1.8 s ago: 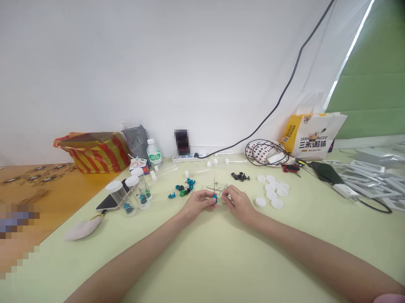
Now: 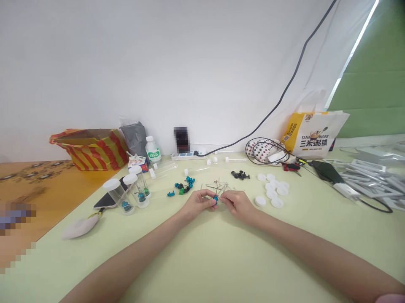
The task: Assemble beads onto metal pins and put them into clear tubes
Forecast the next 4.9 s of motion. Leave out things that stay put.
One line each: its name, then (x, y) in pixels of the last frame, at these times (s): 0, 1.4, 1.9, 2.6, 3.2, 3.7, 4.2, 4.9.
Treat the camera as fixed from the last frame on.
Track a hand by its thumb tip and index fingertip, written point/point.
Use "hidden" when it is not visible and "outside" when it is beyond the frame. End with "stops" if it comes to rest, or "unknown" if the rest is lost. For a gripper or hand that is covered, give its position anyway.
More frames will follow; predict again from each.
blue bead with metal pin: (215, 198) (210, 191) (210, 191) (209, 193) (209, 193) (209, 194) (212, 197) (213, 195)
small metal hex key: (221, 196) (221, 205) (220, 204) (220, 205) (220, 205) hidden hidden hidden
small black bead: hidden hidden hidden (241, 177) (240, 176) (215, 196) stops
left hand: (217, 202)/(217, 198) (210, 192)/(212, 188) (210, 193)/(210, 188) (210, 193)/(210, 190) (210, 193)/(210, 190) (208, 193)/(209, 190) (211, 195)/(212, 194) (210, 195)/(214, 190)
right hand: (224, 199)/(222, 205) (221, 206)/(220, 208) (220, 206)/(220, 208) (245, 180)/(240, 176) (243, 179)/(239, 178) (217, 199)/(215, 196) (219, 201)/(216, 198) (221, 199)/(217, 196)

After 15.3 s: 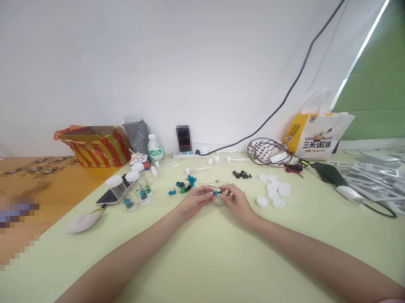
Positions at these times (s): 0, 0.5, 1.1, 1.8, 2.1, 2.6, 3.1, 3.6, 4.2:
right hand: (222, 196)/(220, 190) (223, 196)/(221, 190) (223, 195)/(220, 193) (223, 193)/(220, 195) (223, 192)/(220, 197) (224, 192)/(222, 200) (225, 199)/(222, 188) stops

